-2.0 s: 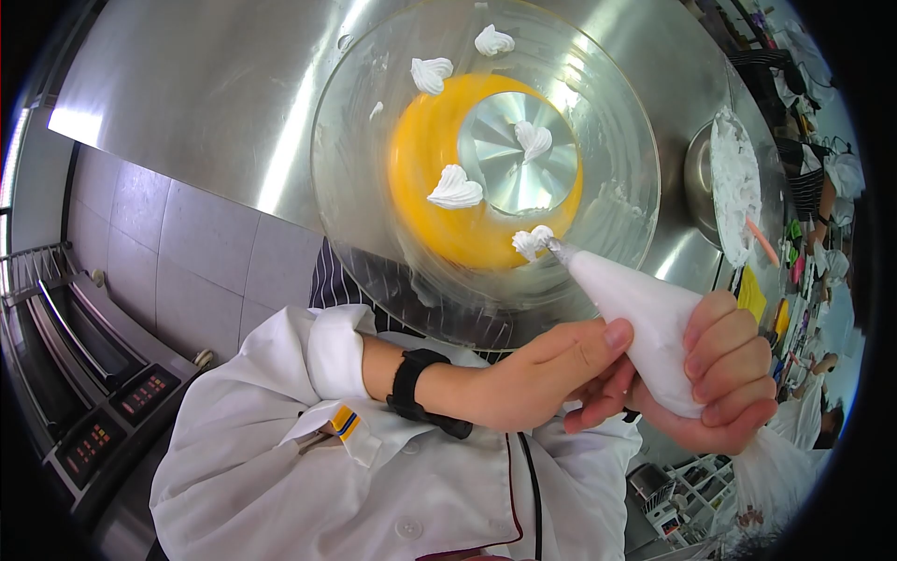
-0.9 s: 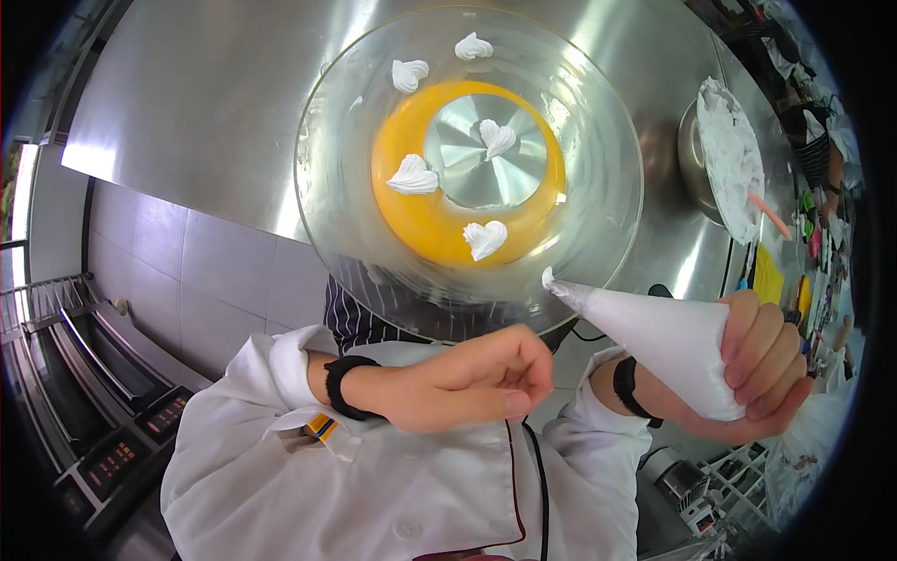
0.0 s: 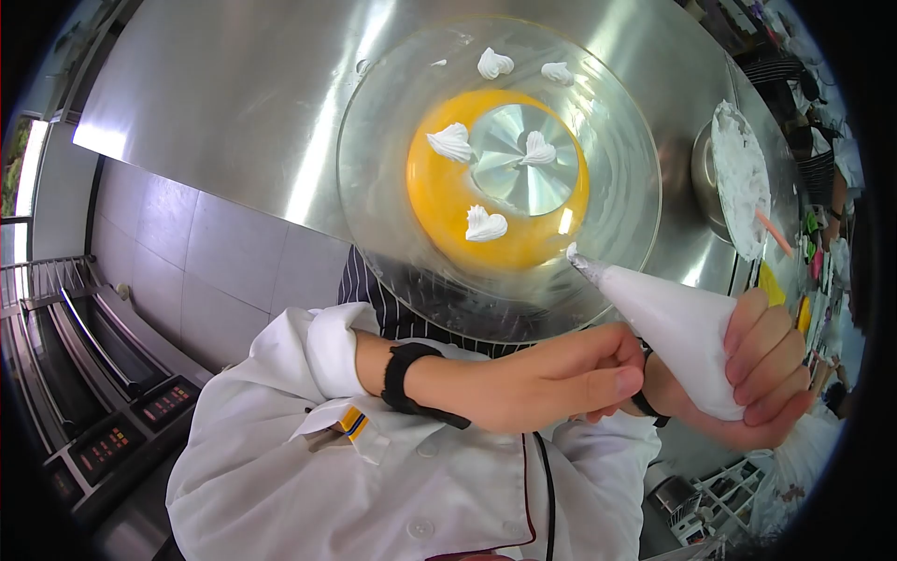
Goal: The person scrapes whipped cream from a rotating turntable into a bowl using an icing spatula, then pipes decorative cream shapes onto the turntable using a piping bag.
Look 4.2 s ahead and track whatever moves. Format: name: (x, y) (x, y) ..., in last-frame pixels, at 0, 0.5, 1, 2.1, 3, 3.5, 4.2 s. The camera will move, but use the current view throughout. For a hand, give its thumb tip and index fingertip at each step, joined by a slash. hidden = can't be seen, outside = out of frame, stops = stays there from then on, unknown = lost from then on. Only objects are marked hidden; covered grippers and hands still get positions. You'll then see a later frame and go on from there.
white piping bag: (680, 330) (687, 317) (676, 315) (645, 295) stops
left hand: (625, 378)/(626, 391) (615, 386)/(617, 379) (617, 369)/(619, 360) (595, 285)/(610, 372) (592, 279)/(610, 366) (593, 282)/(607, 361) (595, 290)/(609, 370)
right hand: (808, 394)/(751, 411) (805, 391)/(751, 400) (798, 368)/(749, 398) (780, 354)/(716, 373) (771, 355)/(713, 367) stops

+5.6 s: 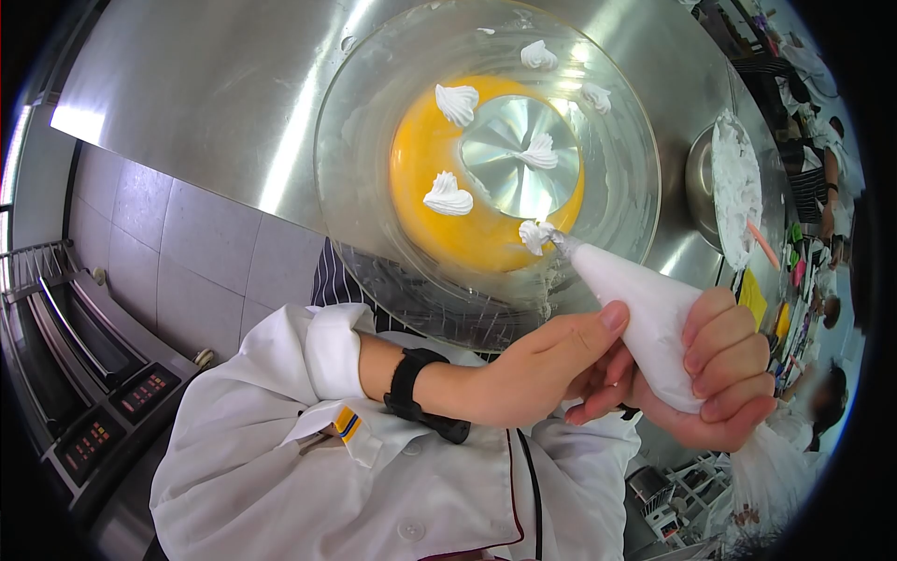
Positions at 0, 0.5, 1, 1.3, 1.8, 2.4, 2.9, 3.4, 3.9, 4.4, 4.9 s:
white piping bag: (653, 314) (652, 327) (646, 325) (666, 344) (688, 344) (680, 340) (669, 336) (661, 326) (660, 324) (659, 323) (658, 331)
left hand: (604, 298)/(607, 377) (604, 308)/(607, 390) (600, 313)/(602, 394) (624, 377)/(612, 420) (592, 420)/(597, 415) (590, 384)/(601, 374) (623, 336)/(630, 400) (616, 323)/(629, 388) (614, 324)/(627, 386) (614, 323)/(626, 383) (615, 335)/(623, 394)
right hand: (763, 404)/(711, 405) (763, 415)/(711, 416) (773, 402)/(713, 408) (798, 379)/(744, 408) (799, 394)/(750, 416) (800, 396)/(748, 418) (792, 394)/(735, 410) (785, 379)/(732, 395) (785, 383)/(728, 396) (784, 387)/(726, 400) (782, 390)/(725, 405)

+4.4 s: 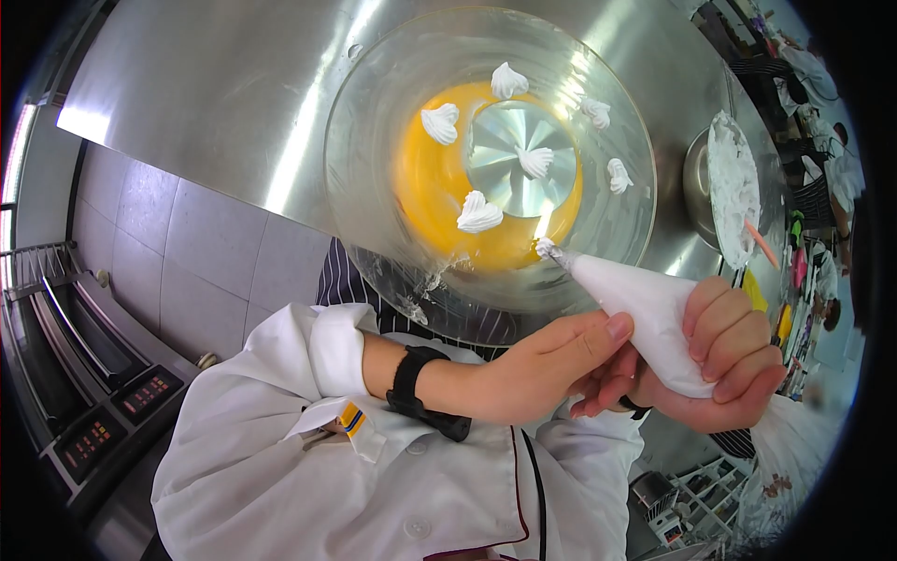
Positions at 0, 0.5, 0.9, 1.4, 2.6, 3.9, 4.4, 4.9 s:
white piping bag: (653, 314) (653, 322) (671, 345) (660, 317) (659, 319) (686, 348) (677, 349) (664, 364)
left hand: (611, 315)/(623, 374) (612, 327)/(621, 386) (631, 343)/(621, 413) (617, 308)/(627, 378) (613, 307)/(625, 378) (589, 389)/(590, 388) (590, 400)/(583, 409) (625, 350)/(609, 417)
right hand: (780, 373)/(723, 387) (778, 376)/(722, 392) (788, 404)/(732, 418) (784, 374)/(726, 389) (778, 382)/(721, 395) (799, 388)/(753, 411) (796, 391)/(747, 413) (766, 426)/(717, 431)

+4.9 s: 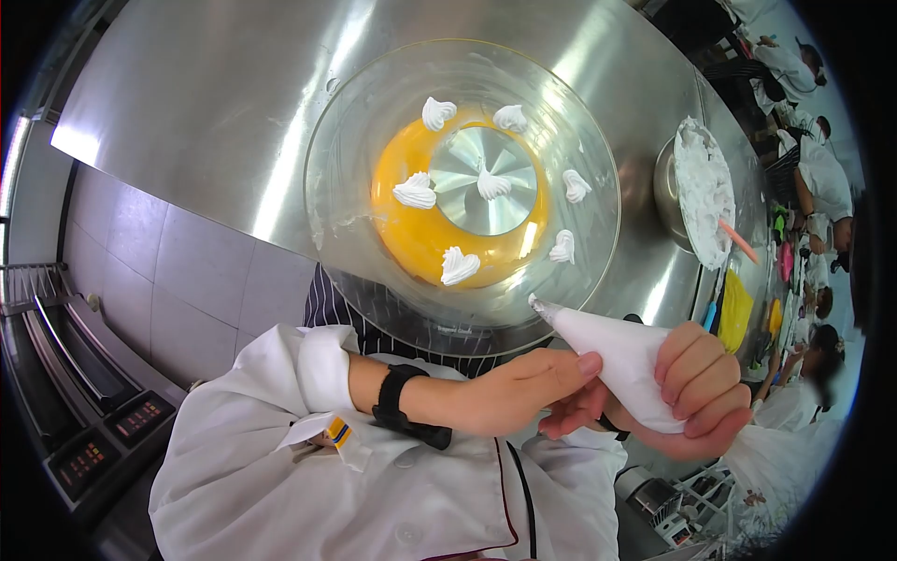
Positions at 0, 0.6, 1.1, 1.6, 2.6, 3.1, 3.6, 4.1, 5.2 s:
white piping bag: (628, 360) (626, 353) (616, 357) (608, 350) (605, 348) (604, 347) (609, 352) (621, 366) (615, 349)
left hand: (589, 351)/(581, 417) (583, 341)/(569, 412) (575, 347)/(570, 421) (567, 342)/(565, 417) (564, 342)/(563, 412) (566, 343)/(563, 414) (572, 350)/(567, 418) (583, 363)/(576, 428) (573, 341)/(574, 404)
right hand: (741, 411)/(690, 421) (742, 405)/(689, 412) (734, 411)/(683, 417) (723, 404)/(673, 408) (723, 402)/(671, 408) (722, 402)/(672, 409) (724, 400)/(673, 409) (742, 414)/(685, 428) (727, 407)/(675, 411)

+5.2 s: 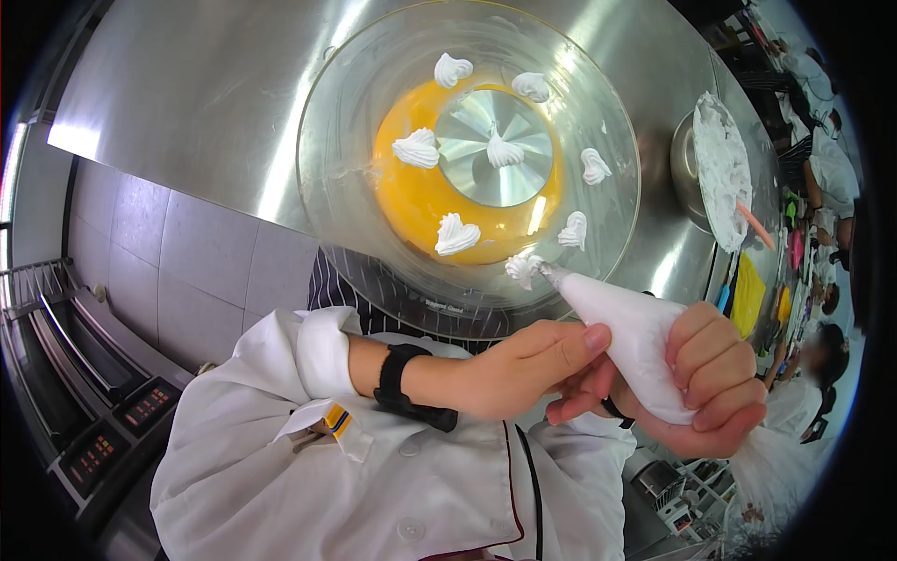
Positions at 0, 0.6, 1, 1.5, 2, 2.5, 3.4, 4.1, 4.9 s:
white piping bag: (639, 338) (636, 342) (634, 343) (662, 371) (657, 391) (658, 395) (666, 376) (668, 376) (670, 386)
left hand: (594, 326)/(592, 395) (594, 328)/(591, 400) (591, 336)/(582, 410) (543, 423)/(543, 427) (424, 331)/(460, 328) (400, 325)/(441, 301) (354, 289)/(414, 254) (345, 271)/(378, 188) (420, 362)/(401, 345)
right hand: (755, 409)/(700, 410) (750, 414)/(698, 413) (762, 395)/(700, 414) (784, 385)/(738, 412) (751, 415)/(713, 432) (744, 417)/(707, 431) (763, 409)/(723, 423) (762, 422)/(720, 428) (759, 431)/(718, 439)

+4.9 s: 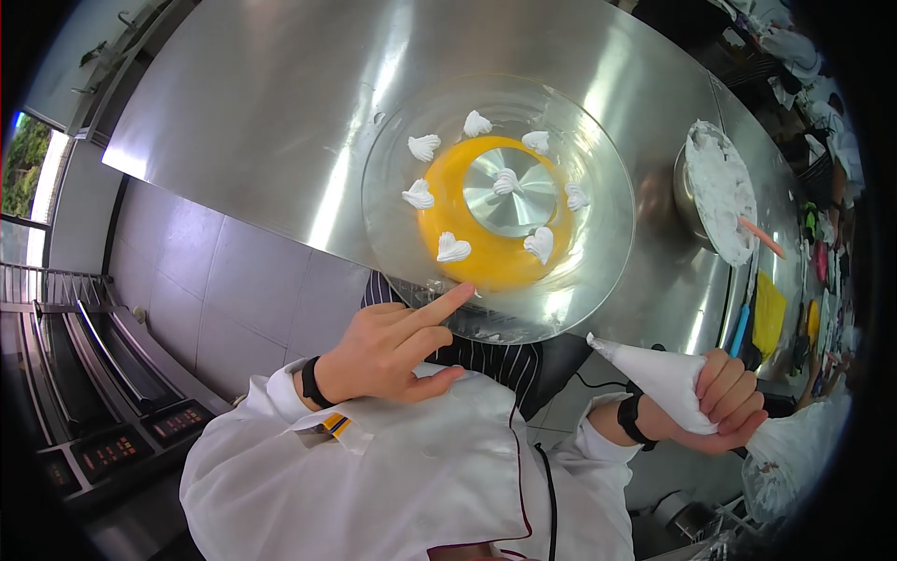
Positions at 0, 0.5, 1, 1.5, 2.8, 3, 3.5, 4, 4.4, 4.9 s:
white piping bag: (667, 379) (667, 376) (671, 373) hidden (615, 319) (610, 315) (600, 295) stops
glass turntable with yellow base: (498, 203) (502, 202) (506, 200) (500, 200) (496, 184) stops
left hand: (449, 363)/(433, 343) (443, 353)/(420, 341) (380, 322)/(375, 322) (396, 250)/(445, 227) (573, 365)/(564, 400) (577, 337)/(593, 391) (573, 305)/(575, 372) (570, 308)/(588, 369) stops

